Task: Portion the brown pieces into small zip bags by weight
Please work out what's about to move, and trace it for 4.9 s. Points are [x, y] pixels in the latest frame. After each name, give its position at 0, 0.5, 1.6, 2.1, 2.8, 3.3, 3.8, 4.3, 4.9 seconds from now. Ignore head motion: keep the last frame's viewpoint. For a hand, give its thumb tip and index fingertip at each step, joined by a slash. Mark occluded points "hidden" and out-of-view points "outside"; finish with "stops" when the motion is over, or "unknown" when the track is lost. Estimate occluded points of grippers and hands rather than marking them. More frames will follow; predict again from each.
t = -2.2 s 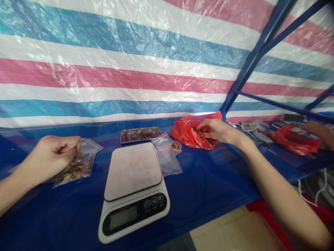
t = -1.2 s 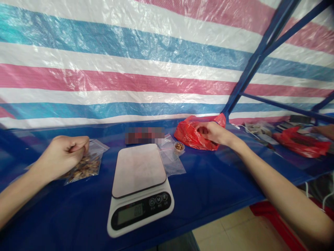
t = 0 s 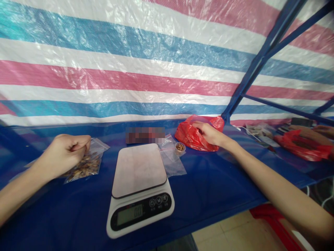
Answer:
small clear plastic cup: [180, 149] [180, 149] [180, 149] [180, 149] [180, 149] [180, 149] [180, 149] [180, 149] [140, 158]
right hand: [196, 135]/[191, 135] [199, 123]/[198, 123] [182, 143]/[178, 145] [185, 141]/[179, 145] [181, 156]/[175, 137] [181, 208]/[165, 204] [183, 197]/[164, 192] [179, 150]/[177, 127] [137, 164]/[127, 130]

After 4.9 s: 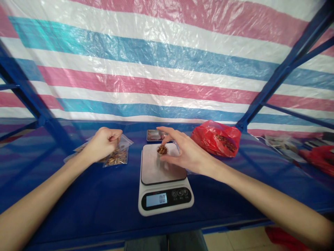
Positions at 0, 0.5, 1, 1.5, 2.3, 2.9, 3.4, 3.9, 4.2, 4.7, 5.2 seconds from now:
small clear plastic cup: [162, 154] [161, 155] [161, 155] [161, 155] [161, 155] [161, 155] [161, 155] [161, 154] [160, 137] [155, 128] [144, 130]
small clear zip bag: [185, 150] [185, 150] [182, 146] [183, 147] [178, 124] [156, 111] [154, 124] [141, 138] [140, 137] [138, 132] [138, 132]
left hand: [113, 144]/[108, 142] [114, 144]/[109, 143] [117, 147]/[112, 145] [118, 147]/[112, 143] [152, 130]/[155, 114] [154, 111]/[158, 109] [153, 124]/[155, 123] [143, 138]/[146, 138] [143, 138]/[145, 137] [141, 136]/[142, 132] [145, 135]/[146, 132]
right hand: [161, 158]/[155, 128] [189, 132]/[183, 129] [183, 139]/[177, 135] [182, 141]/[180, 141] [184, 121]/[178, 123] [161, 115]/[148, 115] [151, 138]/[146, 137] [167, 165]/[159, 152] [157, 150]/[156, 144] [149, 138]/[148, 133] [153, 127]/[146, 130]

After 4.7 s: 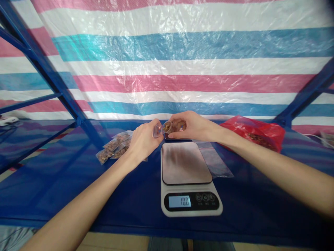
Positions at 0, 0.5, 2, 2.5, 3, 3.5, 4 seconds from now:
small clear plastic cup: [175, 126] [163, 128] [227, 149] stops
small clear zip bag: [157, 130] [158, 131] [159, 133] [192, 99] [203, 85] [202, 92] [203, 99]
left hand: [160, 134]/[161, 130] [164, 134]/[165, 130] [166, 117]/[161, 128] [197, 77]/[187, 88] [195, 68]/[191, 81] [206, 73]/[199, 85] [208, 82]/[200, 92]
right hand: [168, 137]/[167, 132] [172, 126]/[165, 128] [219, 141]/[227, 149] [200, 78]/[201, 96] [207, 70]/[208, 83] [205, 74]/[205, 87] [201, 80]/[204, 95]

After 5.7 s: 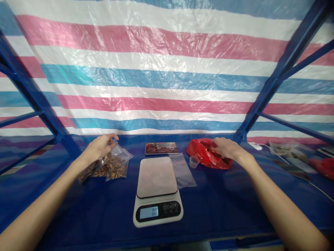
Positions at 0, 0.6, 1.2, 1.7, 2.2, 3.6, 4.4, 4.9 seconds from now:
right hand: [210, 148]/[211, 149] [211, 148]/[206, 144] [201, 151]/[199, 154] [205, 153]/[201, 156] [208, 154]/[196, 149] [202, 140]/[201, 143] [192, 155]/[192, 157] unknown

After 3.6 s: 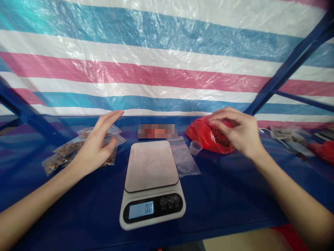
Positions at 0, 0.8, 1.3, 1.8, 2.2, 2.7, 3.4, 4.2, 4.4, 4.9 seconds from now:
right hand: [211, 120]/[209, 124] [197, 138]/[196, 141] unknown

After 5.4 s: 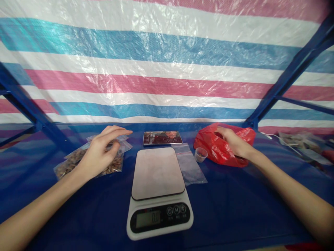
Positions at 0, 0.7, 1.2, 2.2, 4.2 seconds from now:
pinch of brown pieces: hidden [226, 124] [228, 123] [200, 152] [200, 155]
left hand: [119, 140]/[132, 134] [116, 141]/[126, 145] [118, 143]/[128, 148] [122, 145]/[130, 150] [122, 145]/[130, 151]
right hand: [213, 139]/[212, 139] [223, 126]/[225, 125] [225, 126]/[229, 124] [201, 151]/[200, 155] [229, 152]/[230, 146]

